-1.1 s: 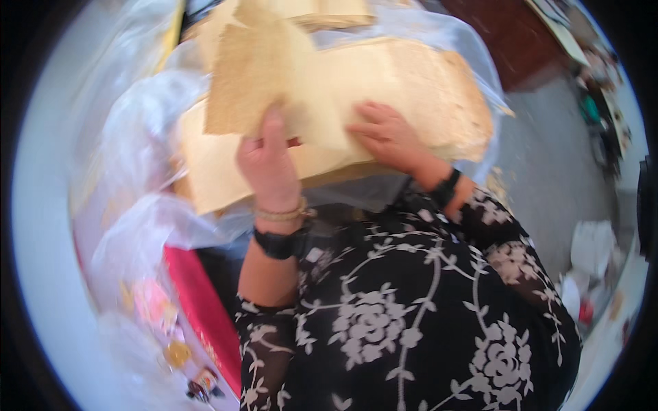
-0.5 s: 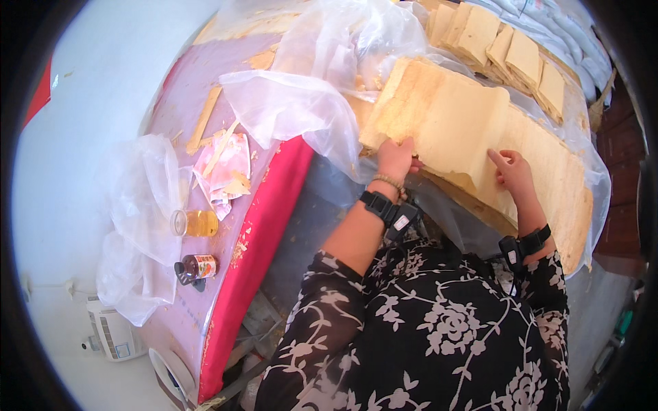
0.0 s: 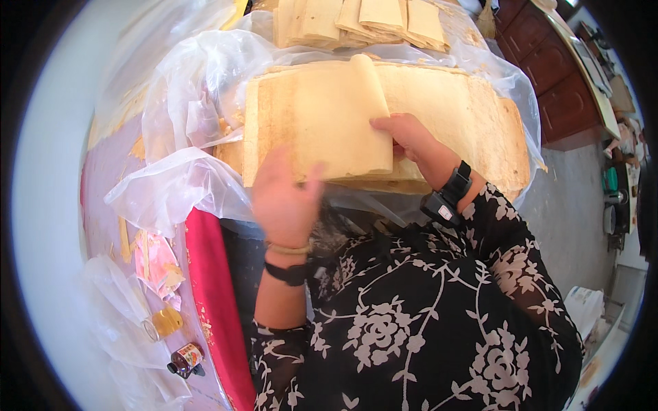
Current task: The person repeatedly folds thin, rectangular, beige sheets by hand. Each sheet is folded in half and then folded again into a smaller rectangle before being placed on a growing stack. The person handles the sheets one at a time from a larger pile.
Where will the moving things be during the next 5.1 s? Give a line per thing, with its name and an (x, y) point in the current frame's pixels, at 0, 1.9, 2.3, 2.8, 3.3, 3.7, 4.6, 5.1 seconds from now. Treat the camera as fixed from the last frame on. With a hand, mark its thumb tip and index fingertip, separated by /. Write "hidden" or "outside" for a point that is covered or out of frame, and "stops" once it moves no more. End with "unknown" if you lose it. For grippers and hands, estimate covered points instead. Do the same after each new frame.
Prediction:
thin beige sheet: (321, 118) (402, 128) (430, 138) (432, 123) (440, 120) (435, 144) (433, 140) (436, 130)
left hand: (316, 166)/(286, 156) (327, 176)/(332, 178) (354, 171)/(369, 156) (389, 117)/(370, 125) (412, 122)/(410, 99) (369, 155)/(373, 145) (414, 160)/(419, 122) (391, 142)/(408, 130)
right hand: (372, 119)/(369, 125) (389, 185)/(384, 147) (457, 192)/(451, 190) (472, 146)/(480, 134) (460, 166)/(459, 139) (479, 167)/(472, 157) (425, 165)/(428, 137) (457, 155)/(453, 139)

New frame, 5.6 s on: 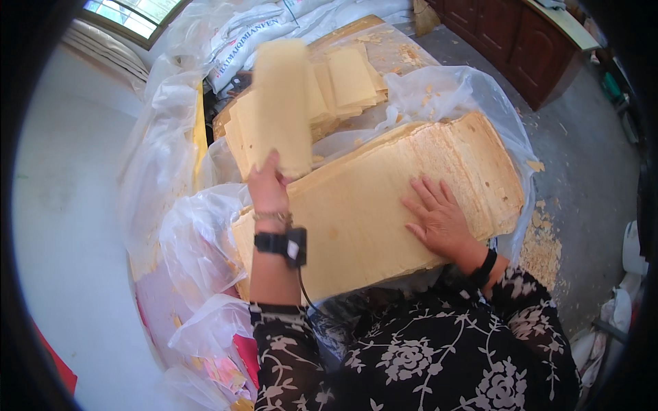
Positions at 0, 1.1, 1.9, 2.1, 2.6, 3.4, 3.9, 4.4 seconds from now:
thin beige sheet: (355, 211) (425, 241) (414, 253) (394, 252) (370, 250) (339, 261) (303, 263) (293, 268)
left hand: (271, 151)/(274, 150) (416, 253)/(411, 218) (433, 228)/(430, 222) (436, 227)/(434, 214) (438, 213)/(432, 217) (291, 277)/(300, 275) (303, 288)/(311, 290) (339, 267)/(325, 266)
right hand: (409, 224)/(405, 198) (499, 224)/(487, 217) (465, 219)/(454, 201) (453, 213)/(442, 205) (444, 199)/(434, 206) (447, 230)/(447, 248) (355, 235)/(368, 230) (346, 248)/(339, 228)

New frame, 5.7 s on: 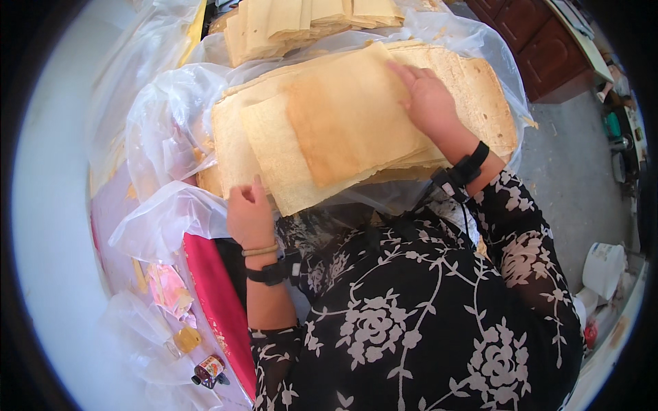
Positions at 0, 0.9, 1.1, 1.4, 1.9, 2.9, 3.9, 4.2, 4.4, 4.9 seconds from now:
thin beige sheet: (334, 125) (376, 124) (385, 131) (389, 120) (385, 112) (381, 110) (375, 118) (366, 78) (243, 14) (260, 11)
left hand: (259, 177)/(260, 185) (386, 194)/(404, 198) (387, 243)/(405, 232) (323, 184)/(339, 162) (341, 132)/(326, 138) (327, 119)/(319, 130) (362, 145)/(361, 114) (313, 106)/(321, 82) (234, 62)/(226, 42) (291, 43)/(277, 35)
right hand: (398, 97)/(391, 64) (409, 161)/(399, 147) (428, 163)/(418, 155) (437, 159)/(431, 148) (440, 125)/(450, 104) (433, 97)/(439, 105) (390, 126)/(396, 89) (406, 113)/(421, 80) (404, 120)/(410, 92) (405, 119)/(408, 94)

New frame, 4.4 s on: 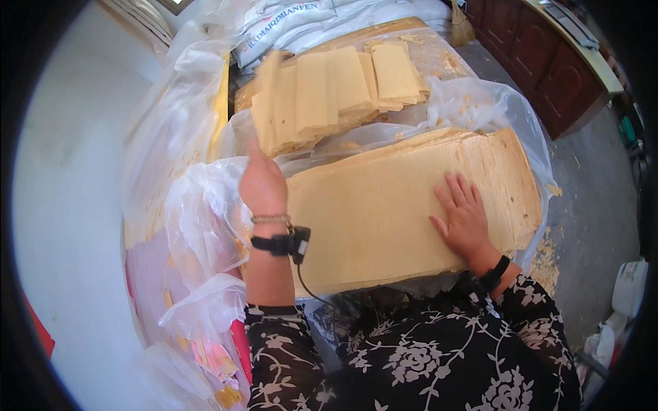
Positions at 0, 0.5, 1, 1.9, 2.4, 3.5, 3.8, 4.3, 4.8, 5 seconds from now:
thin beige sheet: (267, 101) (285, 95) stops
thin beige sheet: (370, 216) (370, 216) (441, 221) (418, 226) (325, 228) (355, 240) (360, 238) (423, 251) (424, 212) (423, 213)
left hand: (266, 163)/(255, 141) (320, 138)/(306, 128) (437, 261)/(438, 228) (445, 235)/(440, 220) (311, 259)/(320, 244) (299, 290)/(331, 287) (330, 287)/(343, 286) (329, 288)/(348, 270) (376, 220)/(361, 217) (379, 216)/(358, 209)
right hand: (434, 217)/(440, 187) (435, 217)/(438, 190) (530, 226)/(515, 221) (474, 257)/(465, 247) (425, 250)/(429, 230) (379, 289)/(368, 270) (373, 288)/(361, 273) (475, 254)/(465, 251) (465, 219)/(468, 202) (463, 218)/(473, 187)

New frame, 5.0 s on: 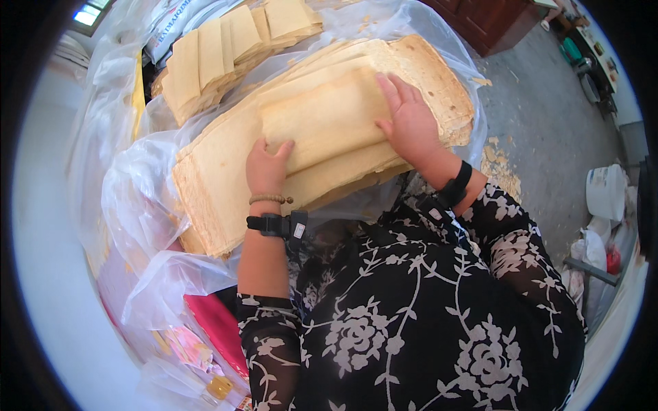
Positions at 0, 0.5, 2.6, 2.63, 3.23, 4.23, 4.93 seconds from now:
thin beige sheet: (324, 118) (328, 112) (192, 74) (191, 75) (186, 73) stops
thin beige sheet: (223, 175) (223, 175) (223, 175) (223, 175) (223, 175) (326, 112) (370, 112)
left hand: (290, 143)/(270, 145) (301, 159)/(298, 136) (185, 119)/(173, 108) (188, 120)/(176, 108) (356, 171)/(339, 131) (359, 172)/(350, 137) (364, 165)/(345, 130)
right hand: (378, 120)/(379, 86) (381, 131)/(372, 118) (365, 147)/(351, 122) (364, 147)/(350, 122) (356, 136)/(346, 118) (408, 130)/(398, 127) (419, 132)/(408, 122)

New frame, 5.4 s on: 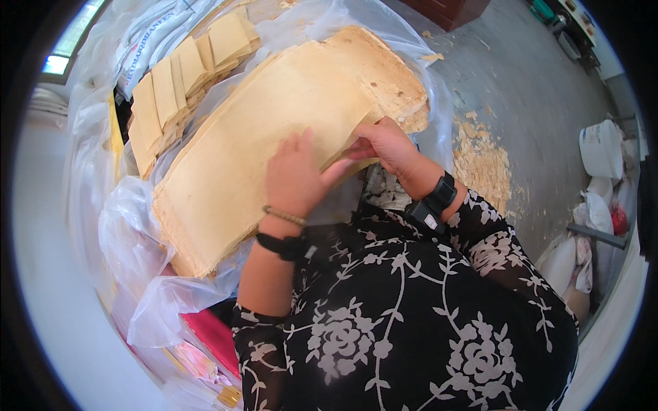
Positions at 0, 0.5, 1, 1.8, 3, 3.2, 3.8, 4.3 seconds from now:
thin beige sheet: (267, 149) (244, 152) (230, 180) (235, 161) (256, 163) (254, 158) (262, 137) (265, 149)
left hand: (339, 162)/(308, 136) (250, 159)/(252, 156) (219, 202)/(224, 196) (306, 179)/(277, 161) (205, 250)/(206, 236) (182, 246)/(186, 235) (171, 229)/(172, 219) (204, 241)/(209, 234)
right hand: (351, 124)/(342, 127) (352, 117)/(351, 128) (350, 139)/(361, 144) (233, 120)/(246, 125) (346, 110)/(340, 110) (345, 124)/(335, 125) (386, 97)/(384, 89) (375, 87)/(374, 77)

